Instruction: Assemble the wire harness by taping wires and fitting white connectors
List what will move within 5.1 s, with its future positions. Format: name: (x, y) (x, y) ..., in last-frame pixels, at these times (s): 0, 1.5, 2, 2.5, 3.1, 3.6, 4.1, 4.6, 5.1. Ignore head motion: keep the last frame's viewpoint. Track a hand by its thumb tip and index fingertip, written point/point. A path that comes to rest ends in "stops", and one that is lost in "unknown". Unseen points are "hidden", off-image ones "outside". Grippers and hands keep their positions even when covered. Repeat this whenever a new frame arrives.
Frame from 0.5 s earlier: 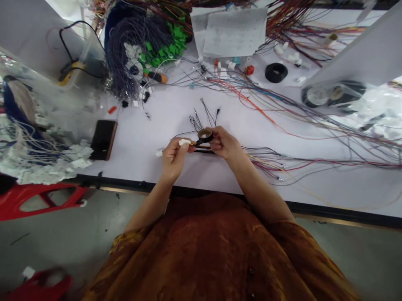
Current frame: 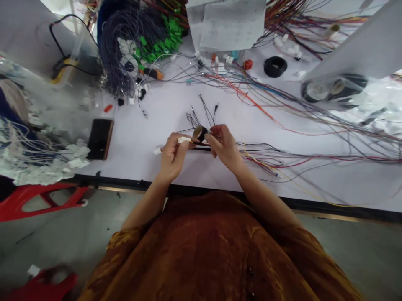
wire harness with white connectors: (196, 145) (205, 142) (213, 147) (215, 148) (218, 146) (226, 144) (220, 143) (226, 147) (223, 139)
small, nearly used-up black tape roll: (200, 134) (214, 153) (214, 148) (215, 137) (230, 140) (228, 137) (232, 146) (233, 138) (242, 143)
left hand: (188, 141)/(190, 140) (195, 126)/(200, 133) (212, 164)/(216, 164) (207, 162)/(213, 161) (218, 138)/(218, 139) (224, 139)/(224, 141) (215, 129)/(212, 132) (230, 154)/(231, 156) (216, 134)/(212, 129)
right hand: (204, 138)/(207, 137) (216, 154)/(211, 147) (216, 146)/(218, 145) (215, 129)/(213, 129) (236, 137)/(231, 132) (230, 149)/(227, 148) (234, 147)/(232, 139) (237, 138)/(236, 138) (248, 138)/(245, 136)

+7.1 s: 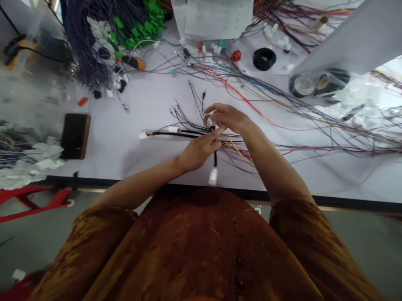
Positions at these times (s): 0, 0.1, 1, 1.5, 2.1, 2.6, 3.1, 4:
small, nearly used-up black tape roll: (209, 121) (214, 122) (227, 129) (212, 147) (216, 145) (208, 132) (209, 134) (218, 136)
left hand: (216, 145)/(220, 147) (212, 141)/(215, 142) (208, 125)/(203, 128) (215, 126)/(214, 129) (220, 128)/(222, 131) (210, 148)/(217, 150) (208, 153)/(212, 154) (209, 137)/(205, 137)
right hand: (209, 120)/(206, 115) (217, 116)/(215, 112) (225, 132)/(221, 130) (205, 148)/(205, 144) (216, 144)/(217, 140) (224, 141)/(215, 123) (214, 139)/(210, 141) (218, 139)/(212, 139)

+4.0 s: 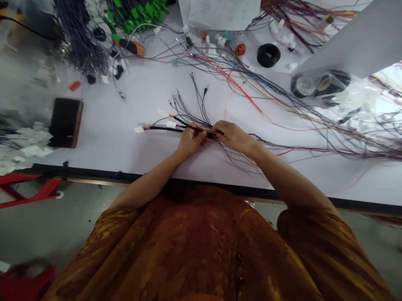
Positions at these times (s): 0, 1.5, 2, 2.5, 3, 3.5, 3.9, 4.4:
wire harness with white connectors: (209, 134) (211, 136) (208, 135) (204, 137) (205, 149) (207, 150) stops
small, nearly used-up black tape roll: (218, 131) hidden (281, 73) (283, 78) stops
left hand: (209, 132)/(205, 131) (214, 138)/(212, 140) (195, 128)/(194, 133) (188, 142)/(190, 137) (188, 152)/(195, 148) (188, 156)/(199, 149) (202, 152)/(206, 150) (205, 141)/(204, 133)
right hand: (218, 134)/(212, 134) (254, 107)/(252, 104) (271, 75)/(274, 67) (209, 143)/(208, 143) (209, 149)/(208, 150) (210, 149)/(208, 145) (212, 144)/(210, 146) (215, 142)/(213, 145)

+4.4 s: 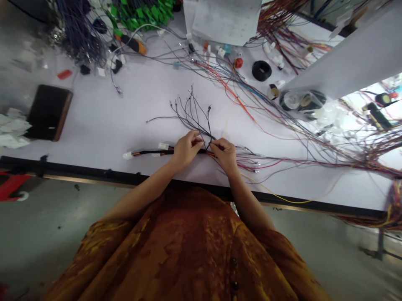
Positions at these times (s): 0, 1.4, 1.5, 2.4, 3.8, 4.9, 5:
left hand: (202, 143)/(201, 134) (198, 138)/(199, 135) (191, 132)/(191, 132) (200, 153)/(201, 149) (203, 155)/(208, 152) (202, 155)/(204, 153) (202, 156)/(204, 154)
right hand: (212, 144)/(210, 146) (209, 146)/(207, 143) (212, 142)/(213, 138) (216, 159)/(221, 142) (242, 147)/(241, 143) (300, 118)/(292, 117) (309, 121)/(300, 120)

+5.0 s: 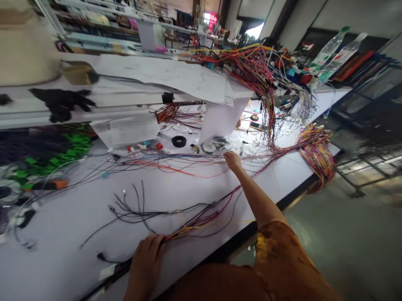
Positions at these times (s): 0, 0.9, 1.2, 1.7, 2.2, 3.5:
blue wire with teal connector: hidden hidden hidden (214, 128) (187, 193) (169, 207)
left hand: (162, 245)/(165, 239) (164, 245)/(165, 237) (163, 245)/(163, 236) (162, 244)/(161, 234) (166, 162)/(171, 165) (91, 221)/(97, 213)
right hand: (225, 155)/(222, 156) (203, 154)/(201, 154) (202, 153)/(199, 154) (215, 130)/(212, 135) unknown

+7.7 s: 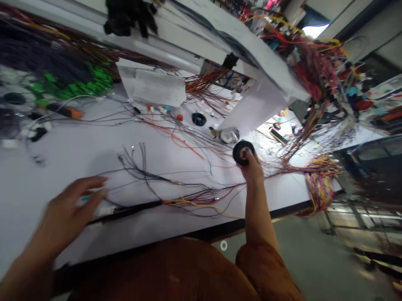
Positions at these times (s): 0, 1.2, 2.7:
large black tape roll: (244, 153) (168, 203) (173, 212)
left hand: (107, 189)/(106, 182) (178, 217)/(170, 187) (184, 222)/(178, 196)
right hand: (248, 149)/(244, 148) (175, 221)/(174, 202) unknown

